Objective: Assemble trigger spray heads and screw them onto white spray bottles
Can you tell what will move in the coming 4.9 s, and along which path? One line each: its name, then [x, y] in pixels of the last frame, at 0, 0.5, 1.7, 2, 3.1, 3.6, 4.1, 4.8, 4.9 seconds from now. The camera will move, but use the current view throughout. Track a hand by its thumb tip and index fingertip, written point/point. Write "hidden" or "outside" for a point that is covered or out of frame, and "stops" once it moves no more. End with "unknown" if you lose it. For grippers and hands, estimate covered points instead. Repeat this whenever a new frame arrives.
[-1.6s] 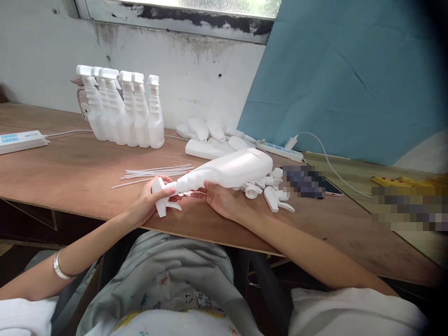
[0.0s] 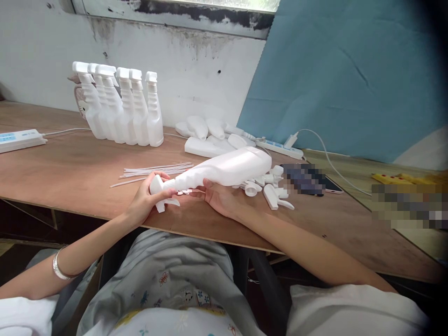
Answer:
white spray bottle with trigger head: [221, 170] [221, 170] [222, 172] [223, 175] [205, 175] [137, 166] [146, 169] [188, 158] [186, 158]
left hand: [175, 188]/[168, 180] [174, 185]/[170, 182] [163, 188]/[174, 182] [157, 187]/[170, 179] [150, 123]/[158, 121] [77, 102]/[87, 105] [109, 123]/[116, 128] [210, 154]/[208, 142] [209, 154]/[206, 142]

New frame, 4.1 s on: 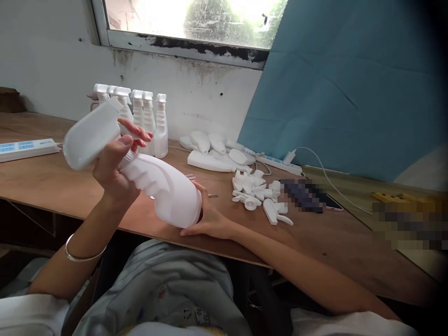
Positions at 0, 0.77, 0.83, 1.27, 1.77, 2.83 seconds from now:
white spray bottle with trigger head: [154, 179] [191, 171] [189, 171] [197, 172] [176, 179] [168, 137]
left hand: [130, 141]/[134, 145] [211, 169]/[210, 158] [210, 169]/[208, 158] [211, 189]/[208, 171] [187, 190]/[178, 180] [172, 159]/[160, 147]
right hand: [184, 238]/[192, 180] [184, 234]/[191, 184] [184, 233]/[191, 184] [185, 230]/[192, 181] [190, 208]/[201, 178] [191, 204]/[197, 192]

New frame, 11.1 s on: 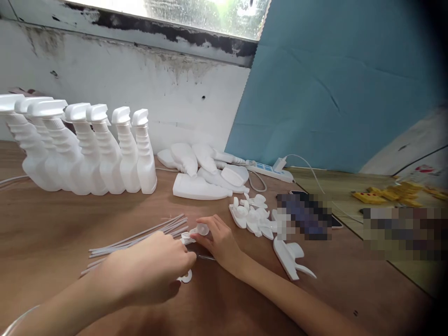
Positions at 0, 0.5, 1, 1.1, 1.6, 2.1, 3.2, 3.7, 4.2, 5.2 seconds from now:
white ring gasket: hidden [179, 264] [198, 233] [199, 235] [198, 236] [198, 236] [196, 239] [195, 235] stops
left hand: [168, 284]/[169, 285] [175, 265]/[176, 268] [197, 228]/[192, 243] [200, 232]/[187, 244] [200, 240]/[190, 235] [195, 244]/[192, 238] [194, 247]/[190, 241] [195, 248]/[192, 233] [191, 246]/[194, 232] [189, 246]/[192, 233]
right hand: [193, 234]/[197, 224] [189, 241]/[195, 227] [189, 242]/[192, 233] [189, 243]/[190, 236] [190, 243]/[193, 229] [192, 244]/[196, 240] [191, 246]/[197, 238] [191, 245]/[197, 240] [190, 246]/[194, 236] [188, 244]/[194, 234]

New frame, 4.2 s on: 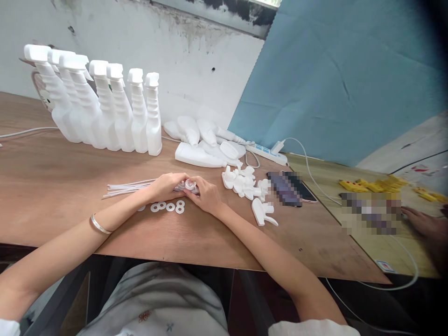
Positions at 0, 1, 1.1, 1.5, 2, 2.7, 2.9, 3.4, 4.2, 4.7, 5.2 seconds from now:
white trigger spray head: [188, 186] [188, 185] [187, 185] [187, 185] [188, 185] [185, 185] [186, 185] [186, 183] [186, 183] [185, 176] [185, 175]
left hand: [186, 192]/[190, 183] [185, 191]/[188, 183] [185, 191]/[188, 184] [186, 191]/[189, 184] [186, 192]/[189, 184] [186, 191]/[187, 184] [186, 191]/[188, 183] [187, 184]/[186, 179] [187, 189]/[186, 181] [188, 183]/[186, 172] [189, 185]/[186, 176]
right hand: [186, 190]/[189, 184] [184, 188]/[190, 184] [184, 188]/[190, 186] [185, 188]/[191, 188] [184, 188]/[192, 188] [185, 185]/[186, 185] [185, 186]/[188, 182] [187, 187]/[192, 183] [191, 185]/[190, 183] [196, 183]/[193, 182] [197, 185]/[193, 186]

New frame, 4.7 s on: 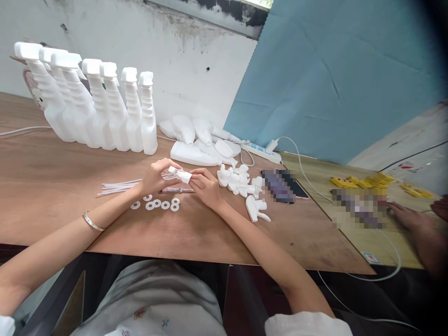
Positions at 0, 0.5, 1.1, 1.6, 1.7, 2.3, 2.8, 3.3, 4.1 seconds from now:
white trigger spray head: [180, 175] [179, 173] [179, 175] [158, 147] [145, 140] [148, 155] [149, 154] [149, 153] [154, 154]
thin white dip tube: hidden hidden hidden hidden hidden hidden [165, 177] [172, 176] [200, 108]
left hand: [182, 181]/[180, 170] [183, 183]/[181, 174] [184, 183]/[179, 173] [166, 156]/[160, 150] [149, 142]/[149, 140] [148, 146]/[159, 151] [149, 148]/[159, 153] [149, 147]/[159, 152] [154, 147]/[161, 153]
right hand: [190, 181]/[188, 180] [191, 183]/[188, 184] [191, 180]/[190, 179] [190, 176]/[189, 176] [185, 180]/[181, 179] [182, 185]/[177, 186] [185, 183]/[181, 185] [195, 173]/[192, 175] [222, 153]/[216, 158]

